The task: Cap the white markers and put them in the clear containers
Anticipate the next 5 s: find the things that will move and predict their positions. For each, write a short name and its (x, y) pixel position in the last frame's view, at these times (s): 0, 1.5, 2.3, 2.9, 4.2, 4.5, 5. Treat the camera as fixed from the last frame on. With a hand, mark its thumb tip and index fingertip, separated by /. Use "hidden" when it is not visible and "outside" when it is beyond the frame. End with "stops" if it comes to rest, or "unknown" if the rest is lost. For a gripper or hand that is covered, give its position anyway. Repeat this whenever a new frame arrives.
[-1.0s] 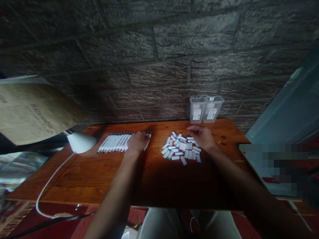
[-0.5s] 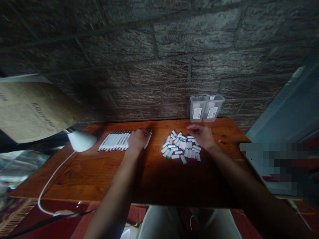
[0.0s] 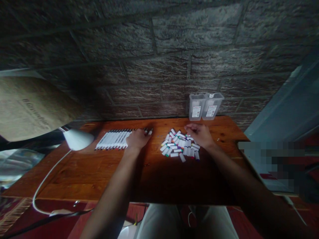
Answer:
white dual-tip marker: (150, 134) (161, 127) (158, 127) (159, 124) (156, 124) (158, 126) (162, 128)
left hand: (151, 136)/(146, 138) (160, 125)/(161, 124) (159, 124)/(158, 123) (157, 123)/(158, 119) (154, 122)/(154, 117) (160, 126)/(160, 120) (165, 131)/(165, 123)
right hand: (186, 128)/(185, 129) (183, 134)/(179, 135) (177, 149)/(174, 143) (178, 143)/(177, 140) (175, 141)/(174, 142) (172, 144)/(170, 146) (173, 145)/(169, 146)

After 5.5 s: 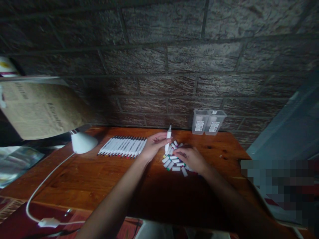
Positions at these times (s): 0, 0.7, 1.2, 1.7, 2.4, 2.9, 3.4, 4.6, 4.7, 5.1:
white dual-tip marker: (168, 139) (171, 140) (180, 136) (189, 133) (190, 133) (194, 132) (178, 147) (179, 148) (179, 146) (181, 145)
white marker cap with teal end: hidden hidden hidden hidden hidden (178, 142) (172, 137) (173, 141) (173, 138) (170, 137)
left hand: (171, 140)/(170, 134) (175, 141)/(172, 137) (175, 144)/(174, 146) (177, 155)/(174, 156) (177, 159)/(177, 160) (179, 146)/(181, 141) (174, 140)/(172, 135) (175, 146)/(172, 139) (175, 145)/(172, 138) (173, 141)/(171, 135)
right hand: (176, 153)/(173, 154) (176, 147)/(180, 148) (181, 144)/(186, 144) (189, 136)/(190, 135) (190, 136)/(191, 134) (191, 138)/(190, 134) (178, 155)/(176, 151) stops

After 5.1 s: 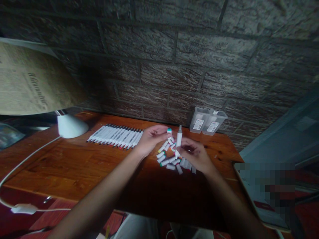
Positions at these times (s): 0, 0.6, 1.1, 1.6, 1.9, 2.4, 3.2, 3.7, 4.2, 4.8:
white dual-tip marker: (179, 141) (191, 134) (191, 134) (194, 133) (194, 132) (193, 137) (192, 141) (196, 143) (192, 139) (194, 138)
white marker cap with teal end: (169, 131) (172, 137) (179, 145) (169, 133) (170, 134) (176, 139) (180, 144) (180, 147) (176, 135) (178, 139)
left hand: (172, 137)/(170, 130) (175, 142)/(174, 135) (178, 153)/(179, 144) (171, 132)/(170, 128) (171, 133)/(168, 131) (180, 144)/(179, 138) (180, 145)/(183, 143) (182, 149)/(186, 145) (177, 136)/(179, 133) (178, 143)/(178, 137)
right hand: (176, 150)/(172, 145) (188, 137)/(187, 136) (189, 136)/(189, 137) (194, 134)/(193, 130) (193, 134)/(193, 130) (191, 132)/(191, 144) (192, 133)/(198, 148) (194, 134)/(199, 148) (188, 134)/(187, 146) (192, 132)/(196, 146)

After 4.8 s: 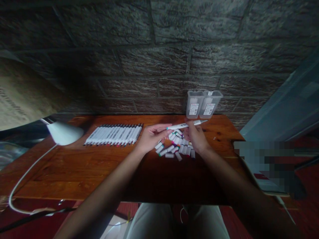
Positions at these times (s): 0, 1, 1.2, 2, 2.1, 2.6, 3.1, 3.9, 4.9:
white dual-tip marker: (187, 125) (189, 127) (187, 129) (185, 129) (186, 131) (187, 132) (190, 129) (188, 128) (183, 126)
white marker cap with teal end: (170, 128) (173, 133) (174, 134) (169, 129) (171, 131) (172, 136) (172, 129) (172, 132) (174, 136)
left hand: (171, 133)/(172, 126) (175, 138)/(177, 132) (173, 135)/(176, 131) (166, 124)/(164, 141) (167, 127)/(166, 143) (169, 132)/(163, 151) (170, 126)/(170, 136) (173, 137)/(173, 132) (177, 140)/(171, 144)

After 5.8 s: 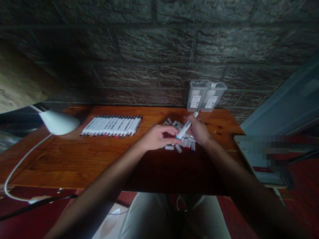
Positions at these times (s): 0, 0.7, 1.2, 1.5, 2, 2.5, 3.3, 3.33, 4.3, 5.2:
white dual-tip marker: (187, 125) (188, 123) (188, 114) (188, 113) (192, 110) (170, 120) (166, 114) (166, 114) (168, 114) (179, 112)
white marker cap with teal end: (179, 136) (179, 134) (174, 123) (174, 122) (179, 125) (184, 128) (178, 119) (178, 119) (181, 120) (185, 122)
left hand: (182, 143)/(180, 139) (182, 140)/(179, 136) (175, 129)/(169, 133) (175, 128)/(169, 135) (168, 118)/(166, 124) (168, 115)/(170, 114) (159, 108)/(161, 111) (159, 108)/(160, 112) (161, 109)/(164, 108) (165, 110)/(167, 114)
right hand: (184, 115)/(191, 124) (184, 113)/(189, 126) (182, 114)/(184, 122) (179, 120)/(178, 118) (184, 119)/(186, 122) (175, 128)/(170, 119) (175, 123)/(174, 118) (175, 123)/(174, 118) (180, 114)/(178, 127) (181, 112)/(176, 119)

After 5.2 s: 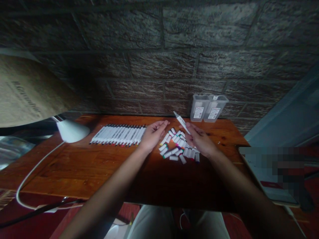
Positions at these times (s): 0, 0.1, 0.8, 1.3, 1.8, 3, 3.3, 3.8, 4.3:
white dual-tip marker: (183, 123) (184, 124) (187, 126) (176, 124) (159, 126) (164, 130) (169, 129) (171, 127) (174, 131)
white marker cap with teal end: (189, 133) (191, 135) (192, 135) (178, 136) (166, 136) (158, 142) (161, 141) hidden hidden
left hand: (170, 122)/(171, 125) (167, 120)/(169, 124) (167, 121)/(168, 126) (172, 125)/(173, 127) (158, 115)/(158, 123) (170, 125)/(173, 125) (171, 126)/(175, 127) (173, 129)/(174, 134) (176, 135)/(177, 130)
right hand: (185, 124)/(180, 130) (186, 124)/(180, 130) (188, 121)/(187, 132) (179, 133)/(180, 128) (172, 139)/(172, 139) (199, 119)/(194, 121) (199, 116)/(197, 122) (199, 118)/(199, 122) (194, 119)/(195, 131)

